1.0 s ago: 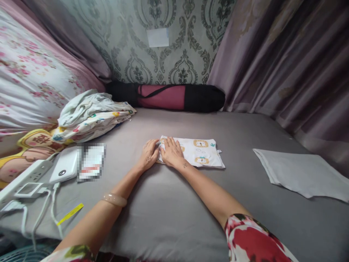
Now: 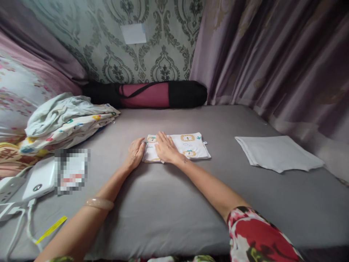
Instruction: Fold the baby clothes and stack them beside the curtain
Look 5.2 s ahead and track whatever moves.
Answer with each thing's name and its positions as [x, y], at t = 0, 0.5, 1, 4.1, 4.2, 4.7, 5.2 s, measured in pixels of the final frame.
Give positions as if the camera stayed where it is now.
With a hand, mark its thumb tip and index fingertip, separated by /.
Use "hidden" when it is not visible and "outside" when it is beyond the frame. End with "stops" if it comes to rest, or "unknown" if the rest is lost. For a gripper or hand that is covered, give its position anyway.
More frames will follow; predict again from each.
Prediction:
folded white baby garment with orange lion print: [176, 147] [176, 147] [176, 147] [287, 145] [289, 145] [286, 147] [286, 146]
left hand: [143, 143]/[146, 139] [172, 149]/[171, 142] [169, 145]/[170, 138] [255, 135]/[253, 137] [256, 135]/[255, 138] [257, 145]/[253, 145] [260, 149]/[257, 153]
right hand: [155, 144]/[155, 135] [173, 144]/[174, 134] [172, 144]/[171, 137] [309, 140]/[305, 140] [311, 141]/[307, 140] [322, 143]/[319, 141] [320, 143]/[318, 140]

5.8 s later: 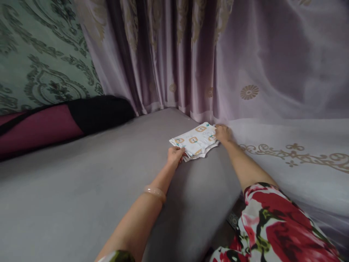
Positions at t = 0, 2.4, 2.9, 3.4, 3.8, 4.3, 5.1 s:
folded white baby garment with orange lion print: [195, 139] [186, 146] stops
white long-sleeved baby shirt with bear: hidden hidden hidden outside outside outside [73, 249]

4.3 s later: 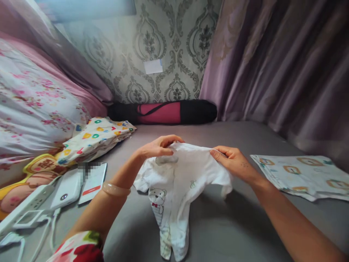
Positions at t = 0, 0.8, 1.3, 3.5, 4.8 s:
white long-sleeved baby shirt with bear: [177, 186] [188, 190] [186, 190] [181, 132] [187, 138]
left hand: [177, 152]/[184, 144] [206, 155]/[204, 157] [173, 150]/[174, 163] [155, 110]/[155, 112] [159, 118]/[153, 123]
right hand: [210, 151]/[209, 158] [207, 160]/[203, 158] [207, 157]/[205, 161] [210, 106]/[208, 109] [225, 116]/[222, 121]

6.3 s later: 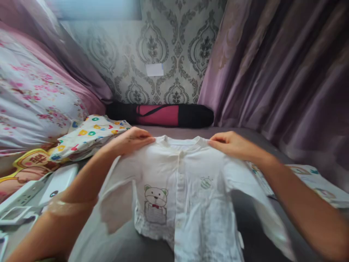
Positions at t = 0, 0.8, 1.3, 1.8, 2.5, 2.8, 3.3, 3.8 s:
white long-sleeved baby shirt with bear: [180, 193] [177, 171] [177, 168] [177, 168] [178, 165] stops
right hand: [211, 143]/[209, 145] [191, 144]/[193, 146] [188, 141]/[188, 142] unknown

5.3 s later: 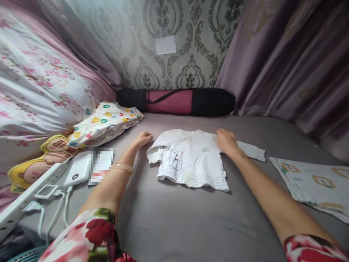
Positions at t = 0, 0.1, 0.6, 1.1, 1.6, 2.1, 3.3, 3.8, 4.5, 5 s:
left hand: [152, 137]/[154, 139] [155, 136]/[157, 139] [166, 135]/[164, 136] unknown
right hand: [213, 138]/[215, 134] [196, 136]/[195, 132] [171, 138]/[174, 132] [170, 138]/[173, 131] [170, 138]/[173, 132] [167, 139]/[169, 132] [167, 141]/[169, 132] [165, 139]/[170, 132] [183, 142]/[181, 136] [184, 188]/[180, 177]

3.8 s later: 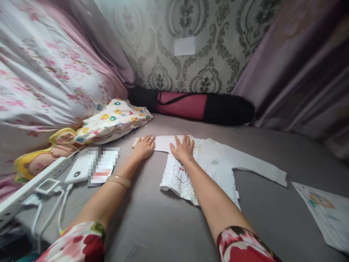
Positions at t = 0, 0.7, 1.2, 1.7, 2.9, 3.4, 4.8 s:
left hand: [155, 144]/[156, 137] [152, 143]/[150, 140] [169, 193]/[163, 185] [166, 177]/[165, 173] [156, 189]/[162, 185] [149, 179]/[156, 174] [198, 198]/[201, 201]
right hand: [172, 143]/[179, 137] [194, 151]/[192, 144] [191, 206]/[187, 192] [197, 196]/[192, 195] [173, 162]/[179, 152] [157, 181]/[168, 167] [241, 214]/[233, 209]

